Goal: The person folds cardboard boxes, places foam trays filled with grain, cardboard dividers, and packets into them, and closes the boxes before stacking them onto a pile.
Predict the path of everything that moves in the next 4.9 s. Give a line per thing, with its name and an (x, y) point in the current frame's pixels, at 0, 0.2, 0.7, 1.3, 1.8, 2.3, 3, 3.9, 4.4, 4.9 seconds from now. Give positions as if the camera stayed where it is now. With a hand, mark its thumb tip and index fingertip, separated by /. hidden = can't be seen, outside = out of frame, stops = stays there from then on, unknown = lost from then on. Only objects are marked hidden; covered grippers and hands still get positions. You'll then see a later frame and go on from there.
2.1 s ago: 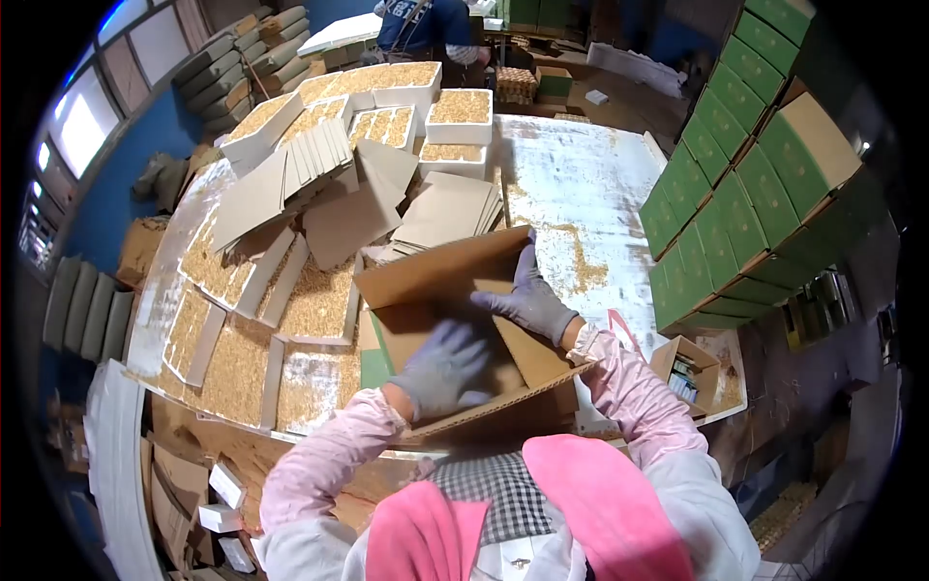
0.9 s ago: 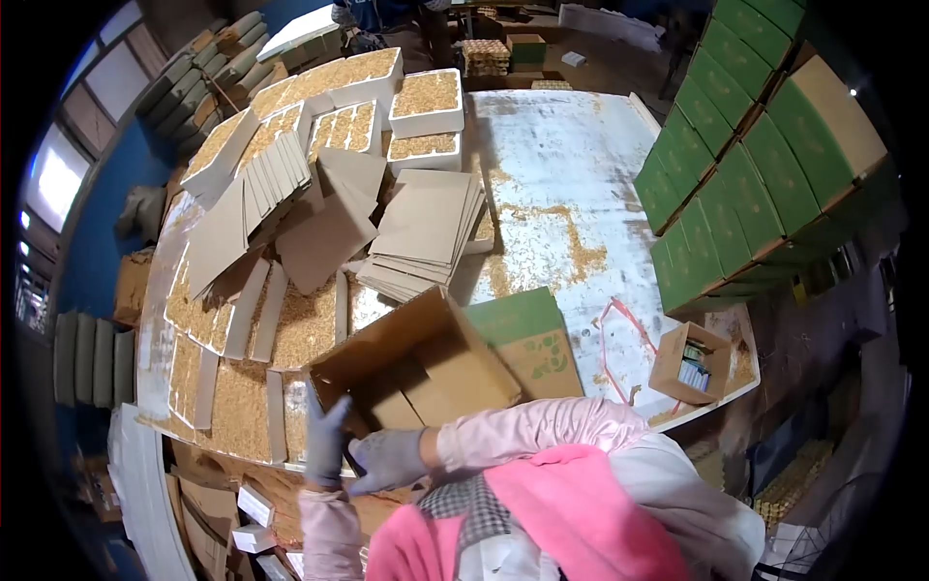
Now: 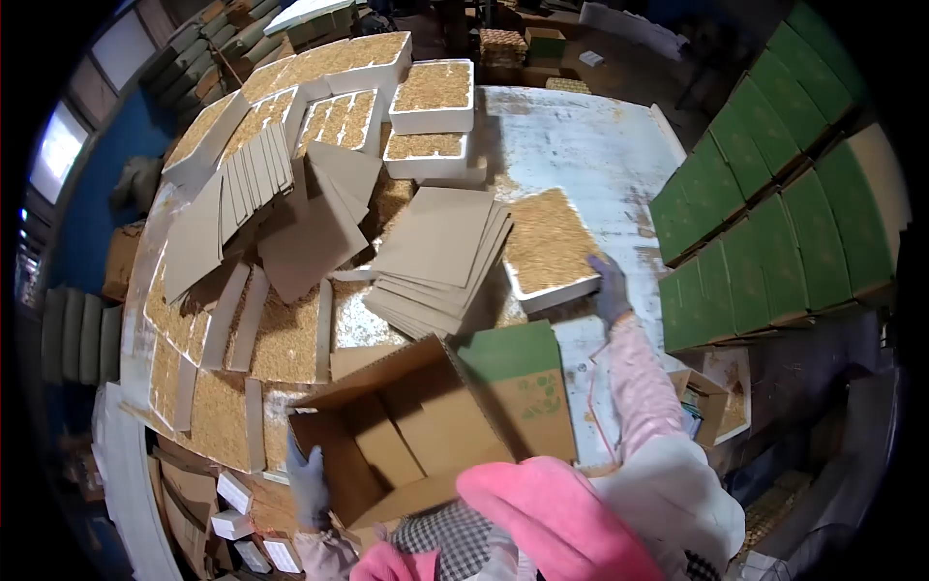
green and brown cardboard box: (399, 433) (436, 437) (462, 425) (494, 408) (496, 403) (496, 403) (505, 432) (650, 189) hidden hidden
foam tray of grain: (552, 247) (626, 253) (537, 418) (490, 406) (490, 406) (490, 406) hidden hidden hidden hidden
cardboard divider sheet: hidden hidden hidden (464, 238) (417, 209) (527, 251) (524, 430) hidden hidden hidden
small packet: hidden hidden hidden hidden (676, 406) (632, 426) hidden hidden hidden hidden
left hand: (316, 451)/(297, 422) (347, 430)/(326, 392) (427, 376)/(424, 341) (426, 250)/(421, 253) (363, 216)/(354, 215) (400, 366)/(399, 360) (456, 462)/(466, 445) (506, 242)/(518, 196) unknown
right hand: (596, 255)/(589, 251) (690, 288)/(676, 276) (628, 399)/(605, 374) (545, 382)/(545, 372) (670, 415)/(688, 407) (657, 423)/(646, 420) (587, 440)/(605, 396) (850, 414)/(859, 341) unknown

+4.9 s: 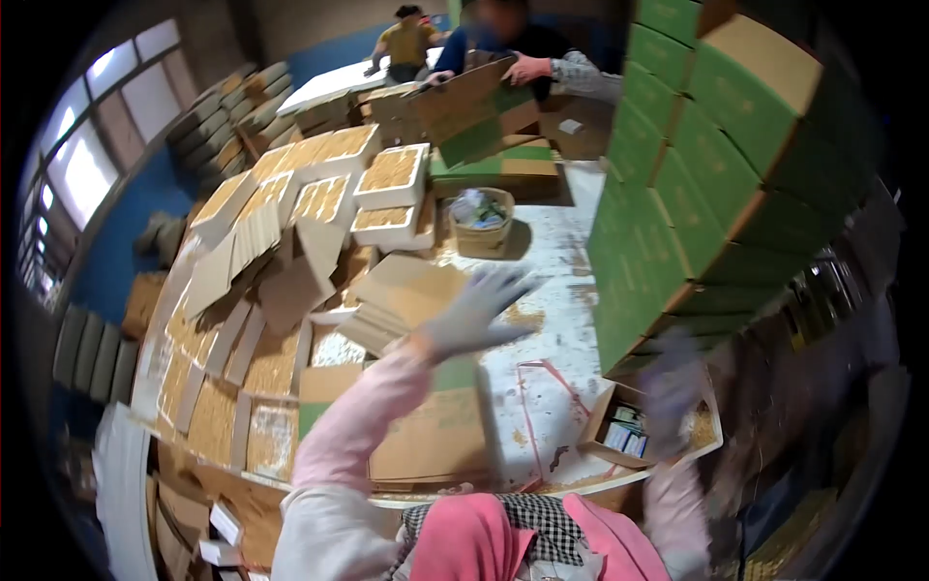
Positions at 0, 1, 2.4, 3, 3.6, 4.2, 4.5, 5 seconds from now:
green and brown cardboard box: (414, 421) (353, 383) (309, 415) (340, 413) (331, 412) (351, 464) (330, 430) (334, 399)
foam tray of grain: (215, 421) (215, 421) (215, 421) (225, 424) (224, 442) (394, 375) (347, 411) (361, 422)
cardboard divider sheet: hidden hidden hidden hidden hidden (195, 285) (195, 285) (236, 254)
left hand: (526, 335)/(532, 278) (306, 376)/(293, 342) (295, 418)/(279, 393) (204, 448)/(208, 461) (199, 465)/(203, 461) (290, 386)/(309, 380) (281, 402)/(284, 382) (218, 296)/(202, 267)
right hand: (661, 362)/(687, 332) (384, 327)/(416, 300) (291, 468)/(296, 449) (396, 378)/(398, 380) (388, 368)/(397, 365) (420, 376)/(419, 375) (408, 376)/(413, 373) (401, 379)/(406, 364)

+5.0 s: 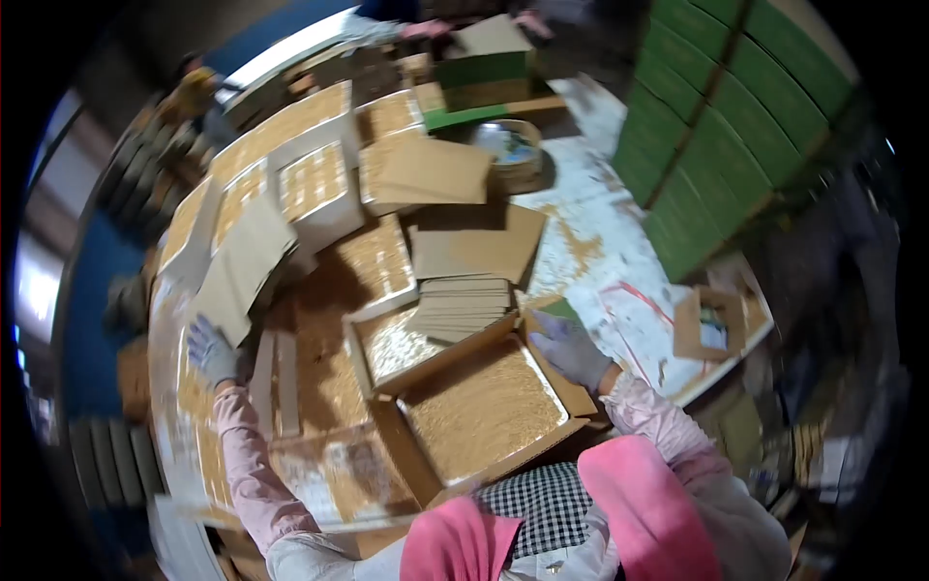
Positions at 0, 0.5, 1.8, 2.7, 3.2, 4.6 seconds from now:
green and brown cardboard box: (476, 407) (507, 413) (478, 429) (475, 409) outside hidden
green and brown cardboard box: (559, 327) (559, 327) (559, 327) (559, 327) (559, 327) (492, 410)
cardboard divider sheet: (237, 279) (286, 287) (469, 449) hidden hidden hidden
left hand: (228, 341)/(195, 316) (245, 283)/(238, 258) (549, 452)/(541, 426) (435, 446)/(395, 421) outside (478, 496)/(428, 479)
right hand: (536, 350)/(532, 331) (596, 323)/(588, 322) (510, 412)/(489, 395) (521, 417)/(533, 358) unknown

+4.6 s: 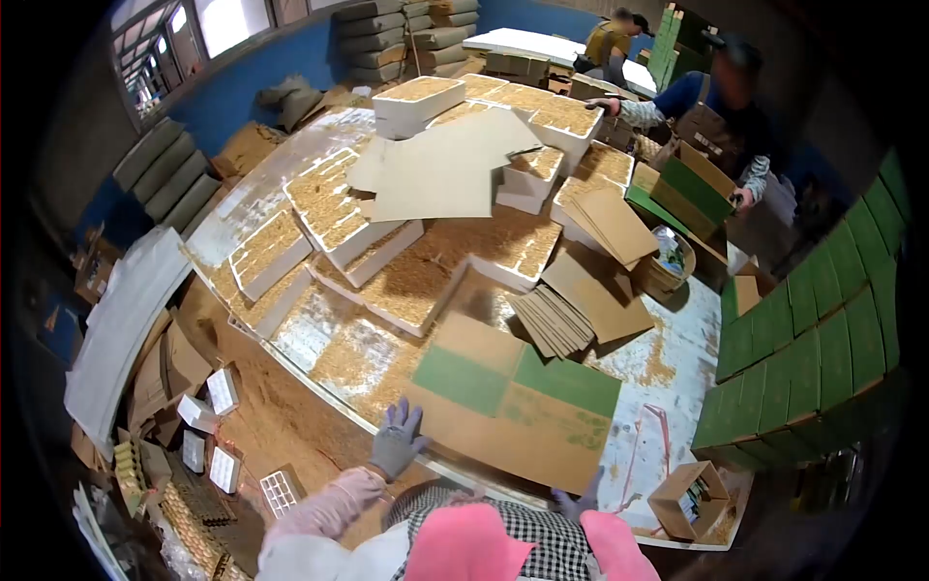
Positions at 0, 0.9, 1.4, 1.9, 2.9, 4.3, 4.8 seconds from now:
green and brown cardboard box: (511, 404) (539, 386) (518, 426) (502, 367) (492, 380) (495, 379) (508, 382)
foam tray of grain: (269, 254) (269, 254) (269, 254) (269, 254) (270, 258) (500, 386) (500, 386)
cardboard divider sheet: (433, 182) (433, 182) (433, 182) (433, 182) (433, 182) (433, 182) (498, 167)
left hand: (431, 454)/(414, 406) (520, 414)/(547, 381) (544, 376)/(533, 353) (441, 378)/(434, 347) (239, 271)/(240, 275) (455, 292)/(458, 234) (436, 176)/(446, 156)
right hand: (553, 489)/(596, 464) (587, 359)/(625, 322) (641, 424)/(647, 389) (524, 410)/(532, 374) (568, 377)/(574, 383) (570, 394)/(575, 393) (696, 479)/(697, 479)

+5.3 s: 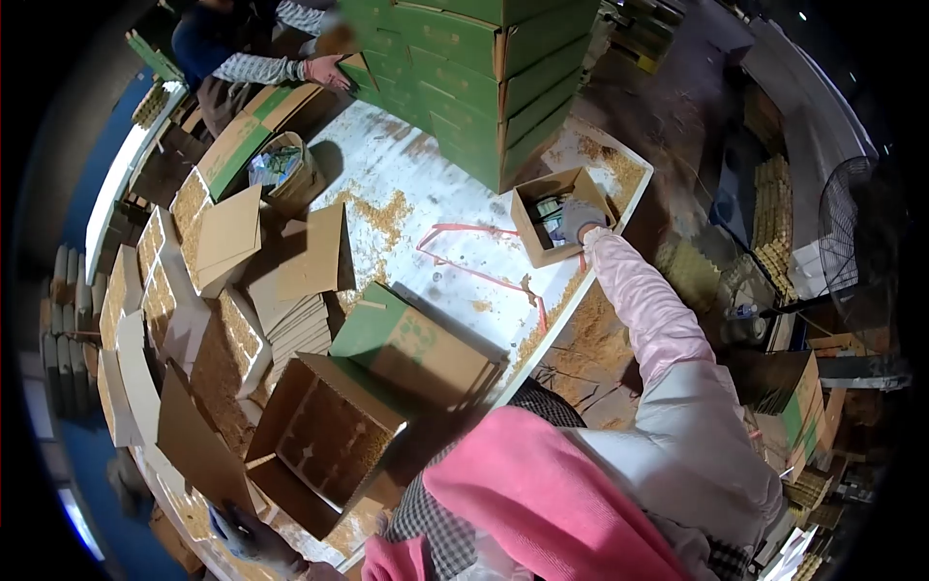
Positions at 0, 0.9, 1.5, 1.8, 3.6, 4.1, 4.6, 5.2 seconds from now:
green and brown cardboard box: (322, 443) (335, 461) (337, 436) (323, 430) hidden hidden hidden hidden
green and brown cardboard box: (414, 349) (414, 349) (414, 349) (414, 349) (414, 349) (414, 349) (414, 349) (375, 401)
cardboard divider sheet: (200, 443) (340, 464) hidden hidden hidden hidden hidden hidden
small carton of packets: (562, 216) (562, 216) (562, 216) (562, 216) (562, 216) (548, 223) (400, 238) (397, 240)
stack of green boxes: (501, 87) (501, 87) (501, 87) (501, 87) (500, 20) (493, 34) stops
left hand: (230, 508)/(211, 499) (369, 493)/(365, 471) (314, 481)/(280, 468) (307, 485)/(298, 469) (509, 135)/(484, 115) (502, 223)/(503, 209) (360, 271)/(343, 268) (399, 501)/(333, 491)
right hand: (563, 223)/(569, 213) (317, 427)/(295, 420) (361, 423)/(348, 371) (346, 427)/(352, 370) (719, 97)/(709, 78) (605, 72)/(600, 49) (557, 232)/(554, 211) (477, 342)/(464, 299)

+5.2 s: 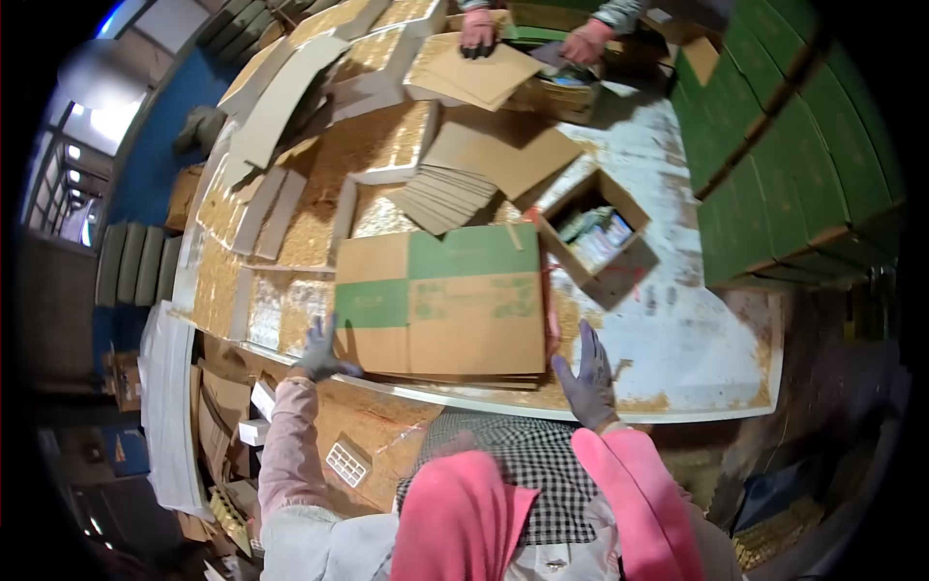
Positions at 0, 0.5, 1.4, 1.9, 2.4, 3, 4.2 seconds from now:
green and brown cardboard box: (440, 302) (355, 287) (349, 303) (285, 276) (284, 304) (401, 283) (371, 338)
foam tray of grain: (218, 295) (218, 295) (218, 295) (218, 295) (218, 295) (218, 290) (342, 222)
left hand: (362, 376)/(331, 314) (293, 359)/(292, 314) (335, 316)/(338, 285) (276, 301)/(278, 270) (280, 289)/(279, 260) (211, 319)/(213, 323) (234, 261)/(261, 257)
right hand: (553, 363)/(584, 327) (429, 377)/(476, 311) (428, 319)/(457, 269) (317, 317)/(327, 282) (292, 323)/(290, 285) (435, 252)/(443, 255) (401, 255)/(405, 250)

